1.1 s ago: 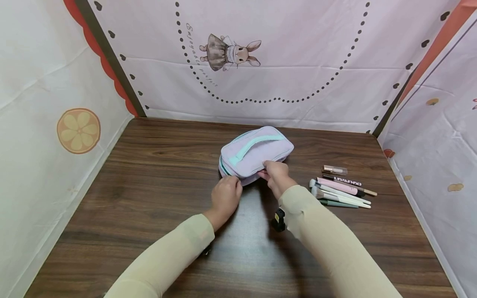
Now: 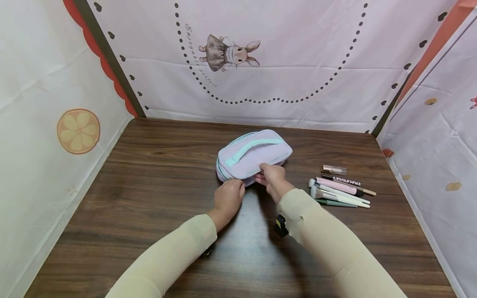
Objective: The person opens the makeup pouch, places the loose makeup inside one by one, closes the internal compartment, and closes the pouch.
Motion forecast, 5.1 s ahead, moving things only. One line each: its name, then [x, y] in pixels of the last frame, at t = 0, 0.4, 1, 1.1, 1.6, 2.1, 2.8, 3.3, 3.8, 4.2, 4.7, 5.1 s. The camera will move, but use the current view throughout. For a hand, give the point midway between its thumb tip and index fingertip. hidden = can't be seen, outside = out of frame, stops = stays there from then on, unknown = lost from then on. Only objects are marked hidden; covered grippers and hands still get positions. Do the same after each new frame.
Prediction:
lilac makeup pouch: [253, 157] [255, 159] [256, 159] [255, 160] [255, 161] [256, 167] [255, 176] [254, 181] stops
left hand: [239, 187] [229, 190] [216, 161] [218, 159] [221, 160] [228, 176] [237, 199] [245, 210] [222, 179] [211, 154] [219, 150] [221, 151]
right hand: [258, 166] [260, 168] [261, 168] [261, 168] [263, 170] [272, 170] [273, 169] [270, 168] [276, 170] [284, 186] [281, 199] [280, 198]

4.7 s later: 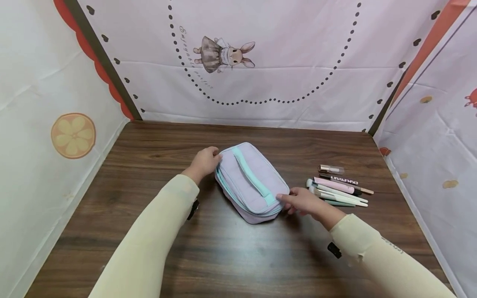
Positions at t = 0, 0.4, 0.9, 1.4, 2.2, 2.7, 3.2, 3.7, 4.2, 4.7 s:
left hand: [216, 152] [218, 153] [215, 158] [210, 166] [208, 188] [209, 191] [203, 187] [206, 185] [207, 182] [208, 172]
right hand: [279, 200] [278, 199] [281, 194] [282, 186] [283, 178] [283, 174] [289, 175] [287, 184] [286, 184] [288, 170]

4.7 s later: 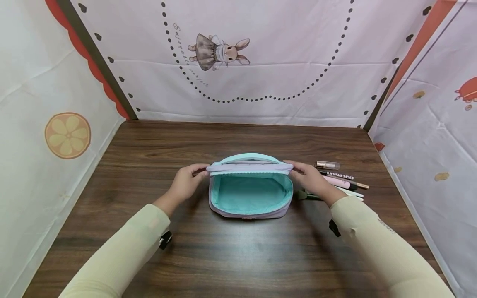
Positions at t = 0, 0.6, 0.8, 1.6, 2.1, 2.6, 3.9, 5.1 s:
right hand: [284, 167] [285, 159] [284, 159] [285, 156] [283, 157] [283, 153] [280, 154] [286, 160]

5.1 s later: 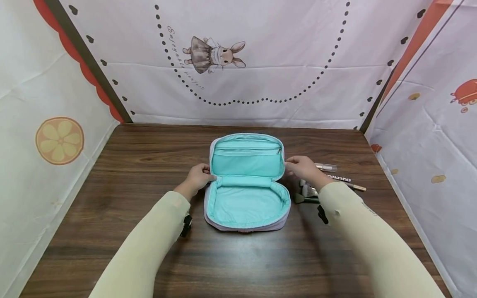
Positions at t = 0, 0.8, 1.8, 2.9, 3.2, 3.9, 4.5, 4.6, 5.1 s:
green makeup brush: [309, 200] [309, 200] [309, 200] [306, 196] [308, 187] [285, 156] [259, 146] [256, 143] [244, 133]
right hand: [283, 163] [303, 186] [310, 201] [308, 198] [309, 192] [282, 159] [255, 143] [252, 142] [241, 132]

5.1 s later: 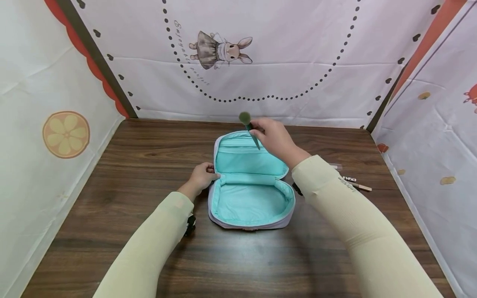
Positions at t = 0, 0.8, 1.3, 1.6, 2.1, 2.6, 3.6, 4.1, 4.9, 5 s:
green makeup brush: [251, 130] [244, 133] [244, 141] [245, 145] [247, 147] [246, 148] [240, 158] [238, 162] [253, 162] [253, 162]
right hand: [246, 129] [241, 134] [241, 142] [244, 148] [247, 150] [246, 151] [242, 156] [241, 152] [293, 156] [299, 161]

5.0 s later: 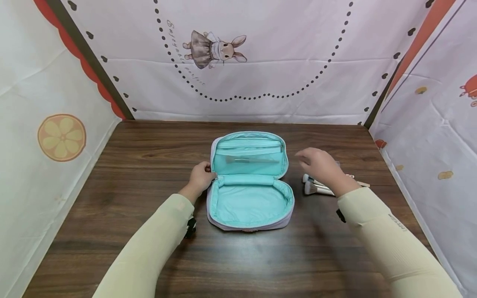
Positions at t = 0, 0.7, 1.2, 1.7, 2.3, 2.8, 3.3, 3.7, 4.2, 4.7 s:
large white makeup brush: [321, 190] [321, 190] [321, 190] [316, 191] [314, 186] [309, 180] [301, 162] [287, 150] [270, 138] [256, 133]
right hand: [295, 159] [314, 185] [320, 192] [319, 194] [315, 191] [309, 184] [299, 164] [284, 152] [265, 140] [251, 135]

